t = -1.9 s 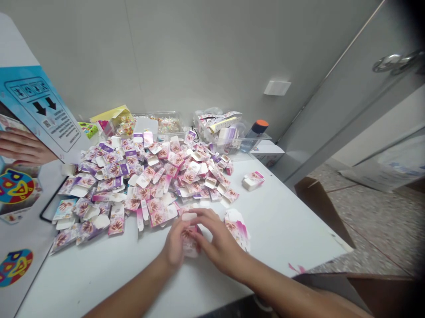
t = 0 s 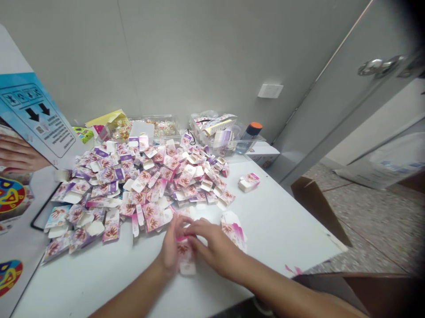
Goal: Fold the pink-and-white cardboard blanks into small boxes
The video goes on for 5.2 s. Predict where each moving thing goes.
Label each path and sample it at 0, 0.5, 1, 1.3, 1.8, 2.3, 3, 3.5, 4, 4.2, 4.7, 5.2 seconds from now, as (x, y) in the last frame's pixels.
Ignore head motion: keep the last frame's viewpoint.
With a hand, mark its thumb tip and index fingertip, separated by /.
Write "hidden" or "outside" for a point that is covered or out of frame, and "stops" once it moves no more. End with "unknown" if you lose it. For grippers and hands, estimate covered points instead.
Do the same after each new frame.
pink-and-white cardboard box: (185, 253) (188, 252) (183, 226) (182, 224) (174, 210) (172, 198) (177, 209) stops
pink-and-white cardboard box: hidden hidden hidden hidden hidden hidden hidden hidden (226, 231) (226, 234) (223, 236) (188, 248)
left hand: (180, 213)/(192, 224) (177, 213)/(192, 223) (171, 209)/(188, 218) (181, 211)/(189, 215) (181, 206)/(181, 209) (181, 207)/(179, 207) (188, 212)/(188, 211) (186, 212)/(192, 218) (193, 218)/(197, 231) (200, 226)/(204, 245) (204, 230)/(207, 250) (184, 217)/(205, 233)
right hand: (191, 241)/(179, 243) (187, 243)/(186, 242) (204, 209)/(202, 206) (208, 245)/(202, 234) (219, 251)/(211, 236) (214, 253)/(213, 245) (203, 238)/(205, 236) (212, 260)/(209, 244) (228, 236)/(228, 234) (228, 238)/(225, 228) (225, 230)/(228, 234) (187, 269)/(181, 239)

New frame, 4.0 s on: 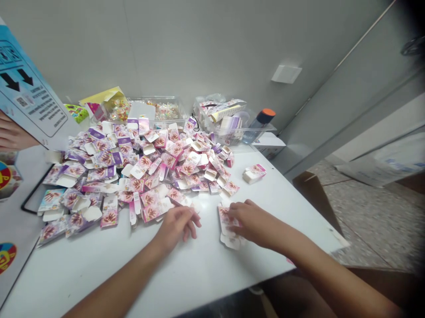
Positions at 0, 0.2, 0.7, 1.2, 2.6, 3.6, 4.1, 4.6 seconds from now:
pink-and-white cardboard box: (228, 223) (229, 225) (226, 227) (190, 240) (185, 240) hidden hidden hidden
pink-and-white cardboard box: hidden hidden hidden hidden (229, 231) (229, 231) (227, 232) (204, 240)
left hand: (195, 208)/(199, 222) (203, 217)/(206, 236) (206, 221)/(209, 241) (186, 207)/(207, 224) (180, 208)/(193, 227) (183, 204)/(203, 229) (183, 203)/(202, 226) (194, 208)/(213, 233)
right hand: (231, 227)/(230, 225) (231, 229)/(227, 219) (229, 222)/(231, 225) (188, 261)/(183, 230) (192, 231)/(186, 225) (222, 199)/(220, 192) (226, 250)/(230, 228) (224, 266)/(207, 259)

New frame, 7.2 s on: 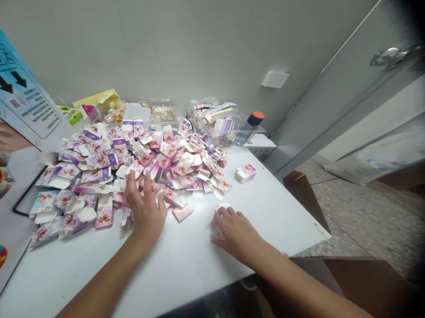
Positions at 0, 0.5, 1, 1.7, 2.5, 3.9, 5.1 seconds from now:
pink-and-white cardboard box: (151, 190) (153, 210) stops
pink-and-white cardboard box: (218, 225) (206, 221) (185, 242) (184, 238) (185, 246) hidden hidden
pink-and-white cardboard box: hidden hidden hidden hidden hidden (225, 222) (218, 235)
left hand: (165, 193)/(153, 173) (190, 208)/(204, 233) (175, 209)/(200, 230) (184, 218)/(193, 242) (178, 207)/(207, 216) (201, 221)/(208, 232) (198, 215)/(205, 227)
right hand: (216, 238)/(217, 225) (215, 229)/(209, 229) (188, 248)/(182, 228) (186, 235)/(185, 236) (188, 227)/(187, 234) (237, 228)/(232, 235) (222, 248)/(214, 236)

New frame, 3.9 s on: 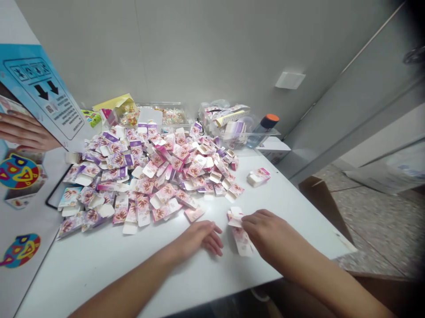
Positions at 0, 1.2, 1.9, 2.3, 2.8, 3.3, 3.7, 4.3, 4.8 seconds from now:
pink-and-white cardboard box: (238, 225) (230, 238) (238, 234) (200, 254) (195, 250) (203, 237) (199, 241) (200, 237) (195, 236)
left hand: (214, 222)/(220, 234) (211, 216)/(217, 229) (210, 216)/(218, 229) (206, 210)/(220, 238) (190, 203)/(208, 225) (199, 206)/(208, 222) (208, 217)/(208, 220) (201, 218)/(205, 223) (197, 223)/(199, 214)
right hand: (250, 232)/(245, 239) (234, 250)/(226, 238) (247, 235)/(234, 243) (201, 276)/(197, 272) (205, 249)/(201, 243) (207, 228)/(211, 232) (205, 233)/(206, 233) (205, 236)/(206, 241) (203, 231)/(193, 222)

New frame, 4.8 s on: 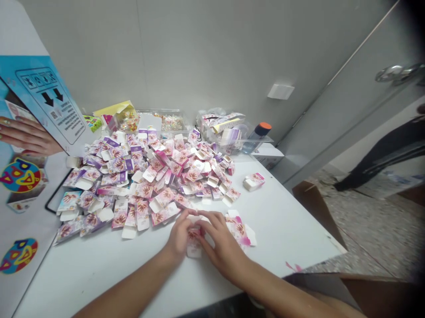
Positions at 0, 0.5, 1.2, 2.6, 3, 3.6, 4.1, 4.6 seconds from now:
pink-and-white cardboard box: (195, 238) (194, 235) (193, 233) (191, 233) (190, 231) (192, 235) (193, 238) (193, 241)
left hand: (197, 226)/(198, 217) (193, 224)/(194, 212) (191, 219)/(192, 208) (188, 213)/(189, 210) (186, 213)/(187, 206) (177, 201)/(194, 206) (179, 200)/(197, 211) (182, 201)/(200, 213)
right hand: (202, 234)/(193, 225) (199, 233)/(191, 225) (195, 234)/(189, 223) (186, 227)/(188, 222) (192, 218)/(184, 215) (195, 222)/(189, 223) (194, 227)/(191, 229) (196, 236)/(186, 235)

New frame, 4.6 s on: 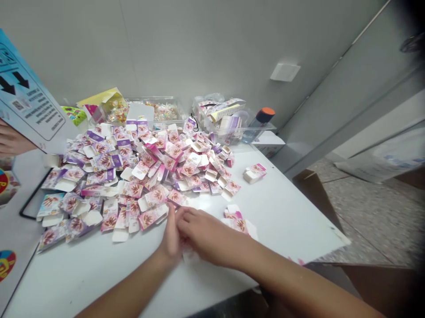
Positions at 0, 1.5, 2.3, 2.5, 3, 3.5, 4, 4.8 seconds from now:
pink-and-white cardboard box: (188, 246) (179, 157) stops
pink-and-white cardboard blank: (236, 221) (234, 218) (199, 212) (183, 199) (205, 209) (204, 243) (201, 234) (196, 232)
left hand: (176, 201)/(197, 213) (181, 203)/(201, 218) (200, 233)/(187, 200) (166, 210)/(200, 212) (180, 211)/(205, 224) (208, 236)/(207, 232) (205, 231)/(206, 223) (200, 216)/(202, 223)
right hand: (192, 239)/(181, 239) (232, 206)/(224, 207) (196, 193)/(197, 199) (200, 189)/(203, 190) (212, 201)/(210, 204) (202, 212)/(195, 220) (207, 209)/(194, 212) (200, 215)/(192, 214)

